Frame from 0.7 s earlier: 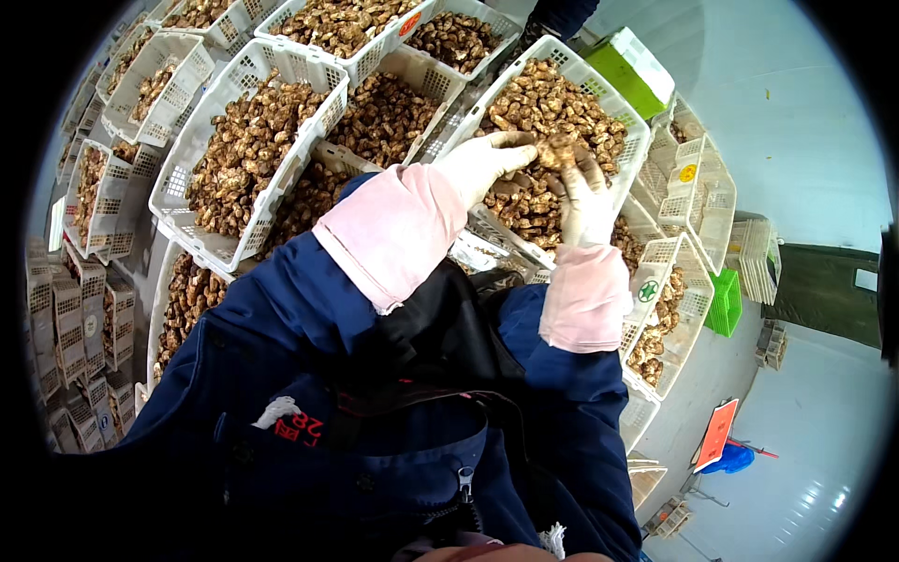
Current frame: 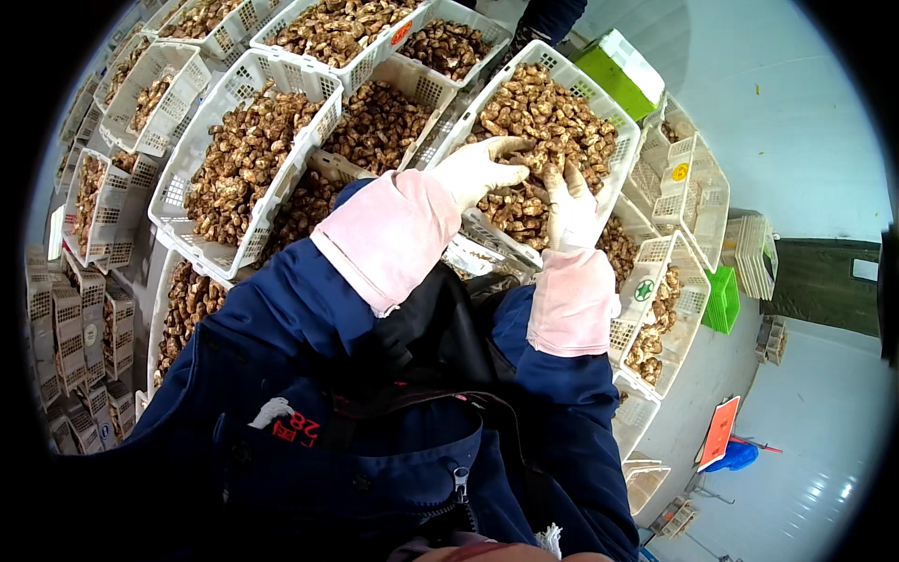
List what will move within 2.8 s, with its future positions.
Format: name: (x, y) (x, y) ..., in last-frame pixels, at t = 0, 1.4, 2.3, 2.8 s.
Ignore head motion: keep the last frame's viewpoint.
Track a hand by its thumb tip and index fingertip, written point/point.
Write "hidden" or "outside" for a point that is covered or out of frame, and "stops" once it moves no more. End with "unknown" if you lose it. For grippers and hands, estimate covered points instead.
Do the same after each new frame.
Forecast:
small brown mushroom: (538, 157) (535, 142) (359, 140) hidden
left hand: (530, 173)/(533, 146) (530, 136)/(534, 123) (346, 120)/(347, 119) (508, 114)/(508, 106)
right hand: (550, 168)/(558, 155) (587, 157)/(582, 147) (559, 163)/(544, 159) (530, 171)/(528, 164)

